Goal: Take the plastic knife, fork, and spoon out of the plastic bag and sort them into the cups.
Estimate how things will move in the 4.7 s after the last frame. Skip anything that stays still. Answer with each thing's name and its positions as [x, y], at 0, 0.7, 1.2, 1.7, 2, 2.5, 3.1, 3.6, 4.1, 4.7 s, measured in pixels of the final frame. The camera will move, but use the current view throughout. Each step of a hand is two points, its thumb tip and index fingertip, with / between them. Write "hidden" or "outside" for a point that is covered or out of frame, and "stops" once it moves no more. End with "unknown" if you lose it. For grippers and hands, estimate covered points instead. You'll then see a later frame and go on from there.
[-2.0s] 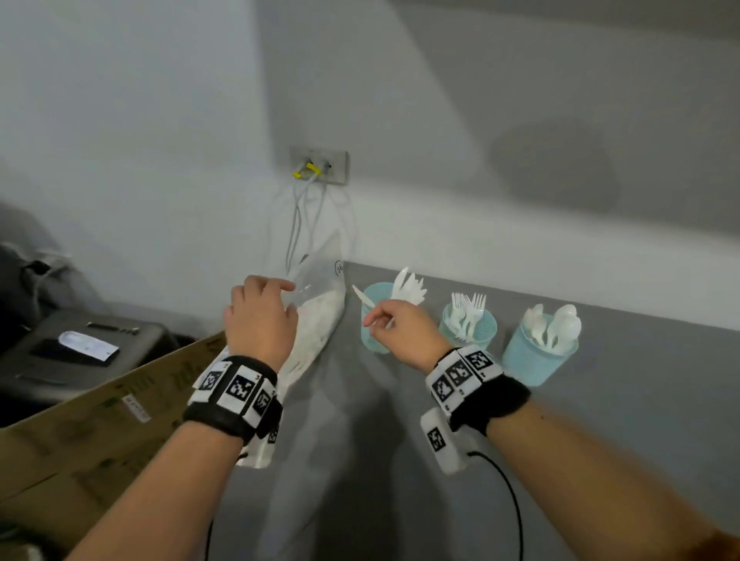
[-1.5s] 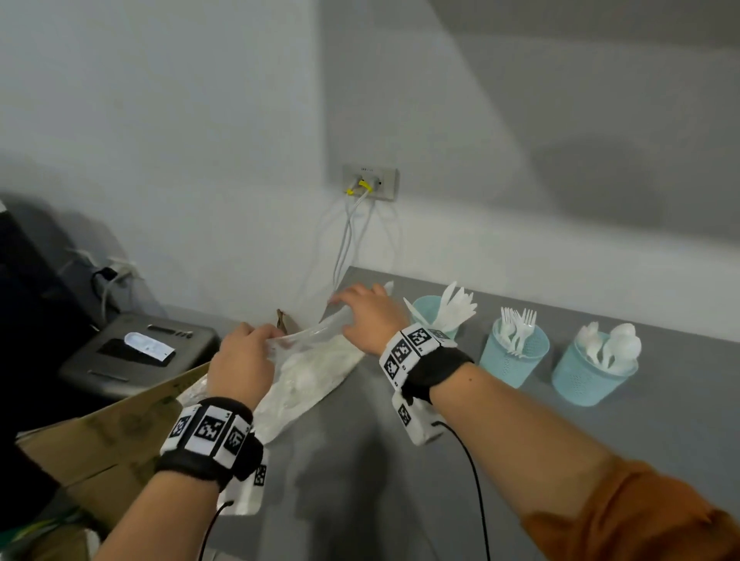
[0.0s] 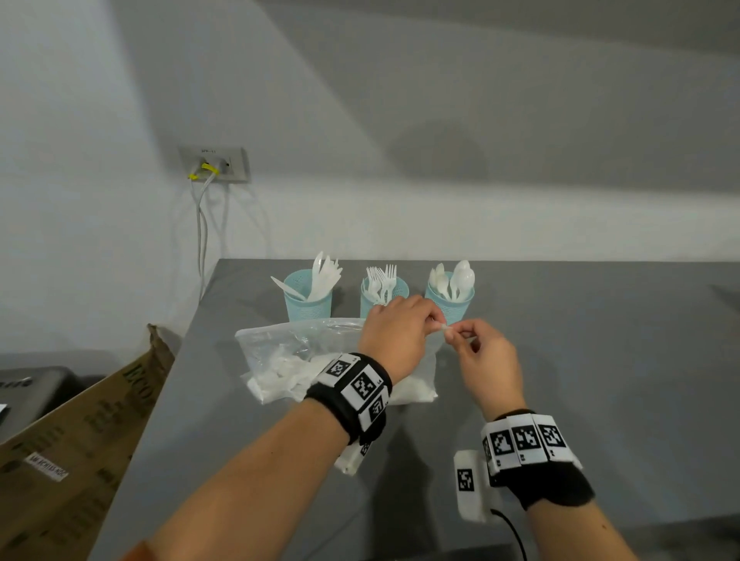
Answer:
clear plastic zip bag: [324, 361] [361, 354] [366, 366] [366, 368] [362, 375] [359, 375] [354, 383] [356, 389] [358, 387] [365, 378]
left hand: [439, 319]/[439, 319] [276, 318]/[278, 316] [310, 379]/[306, 327] [313, 355]/[305, 355] [267, 364]/[280, 355] [284, 374]/[297, 346] [288, 410]/[293, 359] [288, 428]/[299, 352] [292, 419]/[297, 346] [298, 411]/[304, 341]
right hand: [447, 328]/[449, 335] [450, 313]/[451, 308] [429, 362]/[421, 327] [421, 355]/[421, 360] [461, 356]/[448, 345] [435, 369]/[419, 340] [406, 376]/[390, 369] [394, 404]/[373, 367] [370, 413]/[368, 381] [348, 412]/[346, 385]

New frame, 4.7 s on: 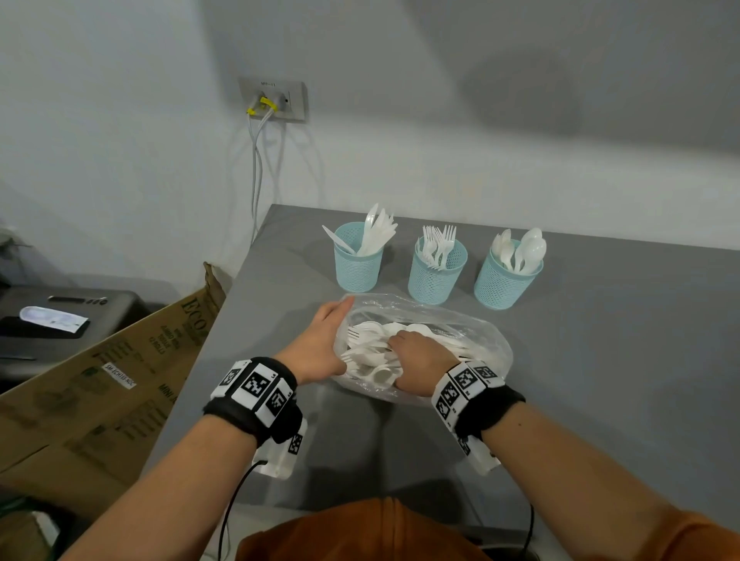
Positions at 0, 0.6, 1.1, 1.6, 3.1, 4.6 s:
bunch of white plastic cutlery: [379, 353] [388, 348] [380, 342] [393, 281] [377, 324] [370, 299]
left hand: [339, 366]/[351, 297] [332, 354]/[344, 298] [364, 307]/[370, 309] [378, 349]/[380, 311] [399, 349]/[397, 325] [390, 314]/[390, 309]
right hand: [388, 374]/[389, 347] [403, 366]/[399, 342] [380, 362]/[384, 335] [369, 291]/[371, 287] [374, 290]/[366, 283] [399, 268]/[383, 265]

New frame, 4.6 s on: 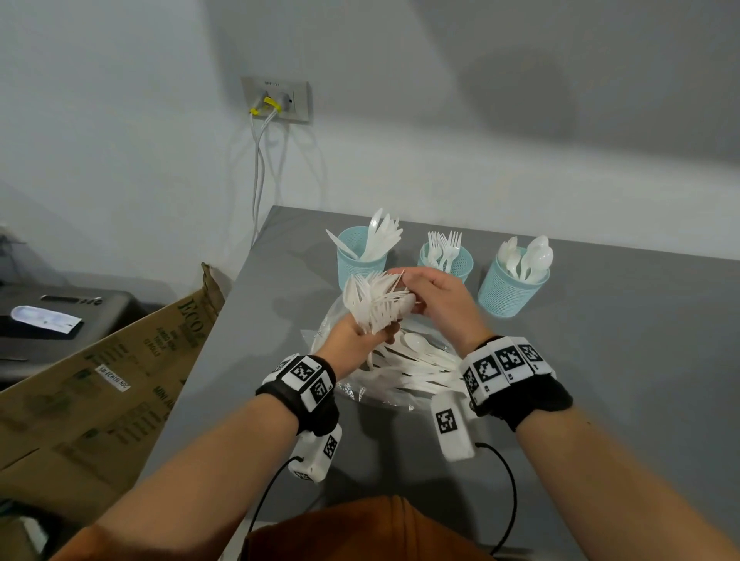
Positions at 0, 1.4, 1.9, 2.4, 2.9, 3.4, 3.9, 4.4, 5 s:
bunch of white plastic cutlery: [375, 308] [322, 223] [344, 226] [370, 225] [395, 222] [402, 223] [403, 222] [394, 217] [391, 220]
white plastic fork: hidden hidden hidden [408, 220] [466, 238] hidden hidden hidden hidden
white plastic fork: hidden hidden hidden hidden hidden hidden hidden [427, 233] [479, 208]
left hand: [395, 323]/[395, 317] [345, 235]/[345, 231] [371, 239]/[370, 235] [401, 228]/[406, 229] [423, 230]/[413, 247] [433, 238]/[424, 228] [424, 229]/[427, 240] [417, 222]/[424, 239] [412, 227]/[413, 231]
right hand: [406, 276]/[389, 273] [352, 192]/[357, 188] [361, 223]/[358, 189] [408, 214]/[397, 194] [482, 210]/[467, 195] [440, 183]/[434, 209] [439, 206]/[438, 210] [454, 200]/[444, 186] [495, 182]/[507, 164]

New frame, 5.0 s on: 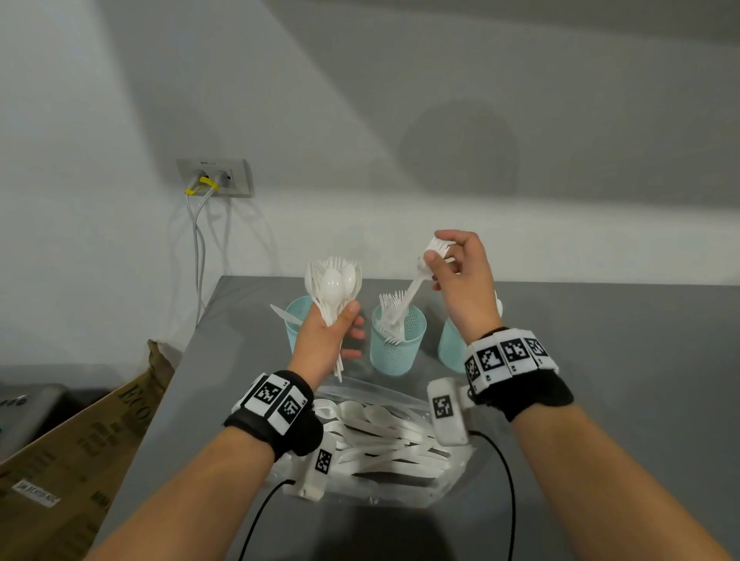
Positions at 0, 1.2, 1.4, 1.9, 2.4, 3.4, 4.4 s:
bunch of white plastic cutlery: [333, 295] [367, 308] [373, 305] [379, 313] [344, 305] [344, 293] [349, 309]
small bunch of white plastic forks: hidden [385, 276] [391, 271] [407, 268] [416, 299] hidden hidden
left hand: [355, 301]/[357, 304] [381, 325]/[381, 334] [385, 321]/[384, 335] [387, 328]/[387, 342] [354, 313]/[350, 336] [356, 300]/[370, 304] [370, 321]/[362, 334]
right hand: [430, 251]/[439, 234] [371, 272]/[368, 265] [380, 263]/[371, 260] [409, 242]/[400, 253] [421, 269]/[414, 268] [426, 253]/[410, 249] [331, 288]/[345, 287]

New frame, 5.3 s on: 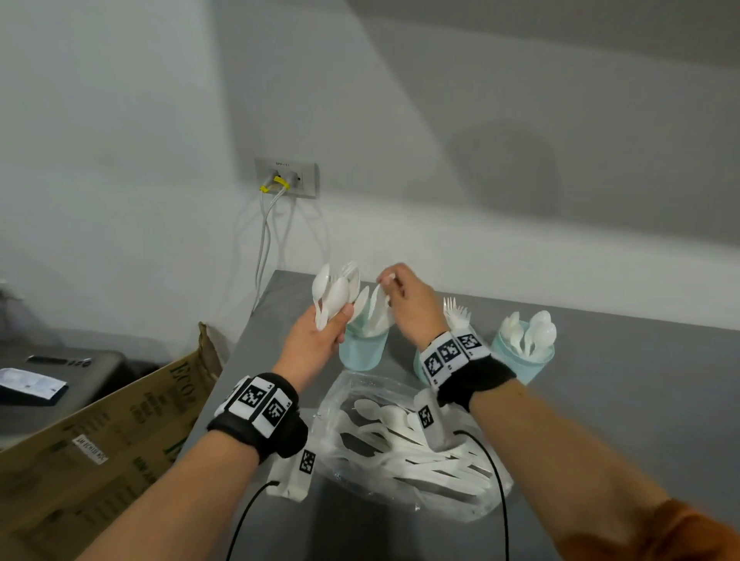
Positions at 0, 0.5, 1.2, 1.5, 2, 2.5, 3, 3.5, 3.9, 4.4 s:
bunch of white plastic cutlery: [334, 295] [349, 299] [378, 304] [400, 309] [406, 303] [415, 302] [418, 299] [454, 311] [523, 313] [592, 322]
white plastic fork: hidden hidden [412, 259] [430, 269] [518, 266] [500, 310] [474, 324] hidden hidden hidden
left hand: [350, 303]/[344, 321] [364, 307]/[358, 325] [390, 314]/[384, 331] [409, 321]/[402, 331] [411, 315]/[412, 330] [420, 321]/[425, 317] [429, 313]/[438, 308] [462, 321]/[465, 306] [521, 348]/[526, 337] [520, 357]/[513, 342]
right hand: [387, 274]/[378, 282] [369, 267]/[357, 272] [391, 259]/[393, 262] [409, 268]/[406, 268] [501, 256]/[493, 255] [510, 268]/[480, 264] [471, 323]/[477, 316] [430, 326]/[437, 307] [506, 302]/[508, 313] [572, 311]/[571, 319]

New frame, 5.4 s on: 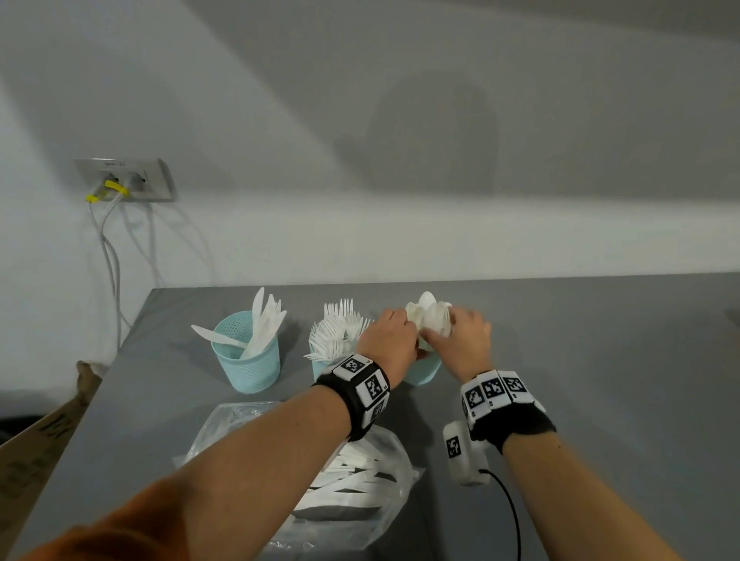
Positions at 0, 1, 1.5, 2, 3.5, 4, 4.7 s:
clear plastic zip bag: [321, 480] [297, 484] [296, 471] [295, 475] [295, 461] [276, 484] [276, 484]
bunch of white plastic cutlery: hidden hidden hidden [275, 468] [314, 430] [267, 368] [258, 383]
left hand: [428, 345]/[409, 333] [254, 446]/[266, 419] [244, 516]/[227, 423] [242, 522]/[222, 425] [188, 471]/[208, 422] [287, 463]/[275, 420] [281, 425]/[271, 382]
right hand: [423, 328]/[438, 320] [331, 441]/[320, 432] [339, 482]/[339, 429] [295, 499]/[307, 447] [322, 447]/[332, 435] [230, 389]/[227, 390] [211, 361]/[238, 309]

